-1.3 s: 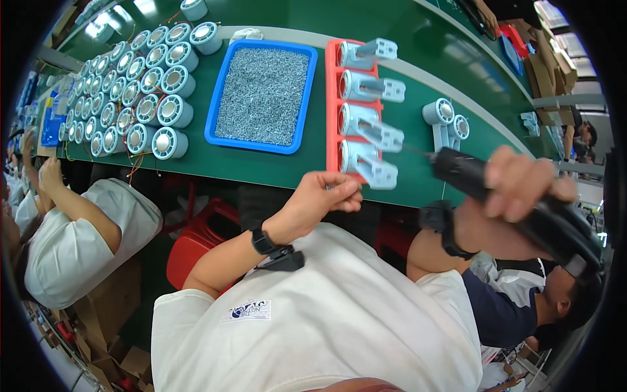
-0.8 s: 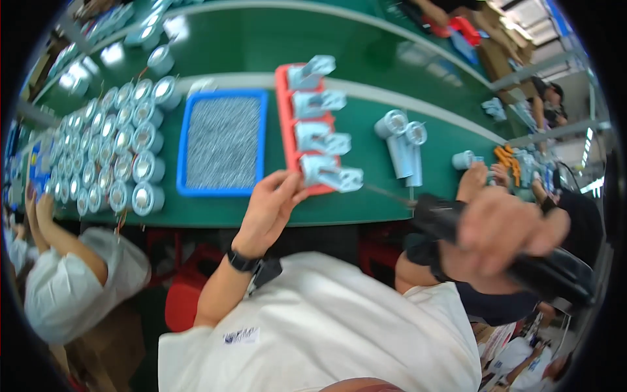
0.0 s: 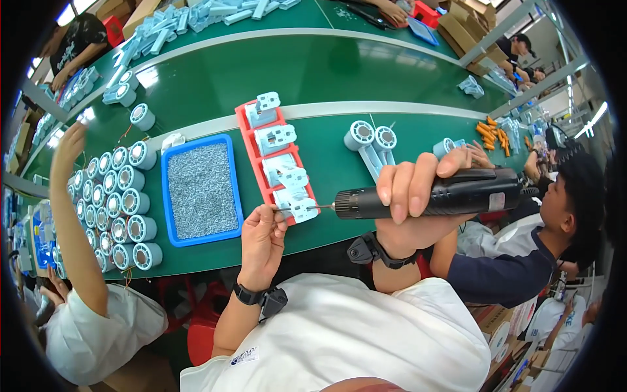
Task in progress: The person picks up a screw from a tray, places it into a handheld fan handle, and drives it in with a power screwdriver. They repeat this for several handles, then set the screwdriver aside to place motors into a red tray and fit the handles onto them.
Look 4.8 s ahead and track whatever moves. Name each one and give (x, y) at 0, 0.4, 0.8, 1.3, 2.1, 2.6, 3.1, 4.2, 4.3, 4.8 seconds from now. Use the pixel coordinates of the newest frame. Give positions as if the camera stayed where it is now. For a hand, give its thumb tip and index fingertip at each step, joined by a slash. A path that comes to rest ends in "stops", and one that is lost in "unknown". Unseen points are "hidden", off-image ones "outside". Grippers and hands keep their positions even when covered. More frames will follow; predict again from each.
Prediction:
black power screwdriver: (431, 197) (449, 192) (450, 195) (460, 208) (443, 215) (426, 210) (418, 209) (438, 202) (441, 207) (431, 208)
left hand: (263, 204)/(276, 209) (252, 202)/(259, 207) (248, 201)/(261, 201) (257, 209)/(265, 209) (276, 223)/(287, 228) (281, 206)/(289, 203) (283, 203)/(290, 200) (284, 213)/(295, 211) (280, 214)/(293, 213) (274, 208)/(287, 210)
right hand: (494, 196)/(452, 168) (487, 201)/(445, 166) (481, 209)/(431, 166) (493, 227)/(452, 189) (520, 206)/(483, 188) (512, 221)/(455, 175) (497, 203)/(439, 180) (505, 187)/(475, 174) (503, 192)/(478, 181) (488, 199)/(465, 183)

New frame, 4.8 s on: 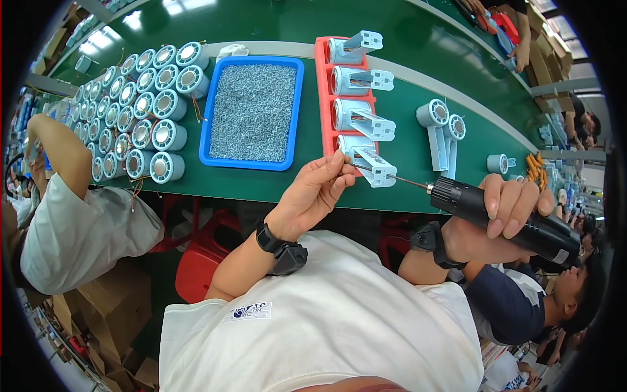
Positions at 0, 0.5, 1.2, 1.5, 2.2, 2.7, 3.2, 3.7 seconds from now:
black power screwdriver: (506, 218) (504, 224) (501, 209) (498, 207) (509, 209) (507, 224) (494, 221) (497, 230)
handful of small screws: hidden hidden hidden hidden (318, 169) (308, 183) hidden hidden
left hand: (334, 154)/(347, 160) (334, 155)/(352, 161) (313, 180)/(328, 195) (314, 169)/(328, 177) (337, 161)/(347, 162) (328, 173)/(342, 171) (356, 171)/(370, 180) (354, 166)/(370, 175)
right hand: (550, 233)/(544, 210) (553, 242)/(545, 219) (562, 232)/(529, 201) (555, 235)/(522, 203) (560, 223)/(549, 201) (566, 249)/(543, 217) (548, 240)/(521, 218) (546, 249)/(523, 231)

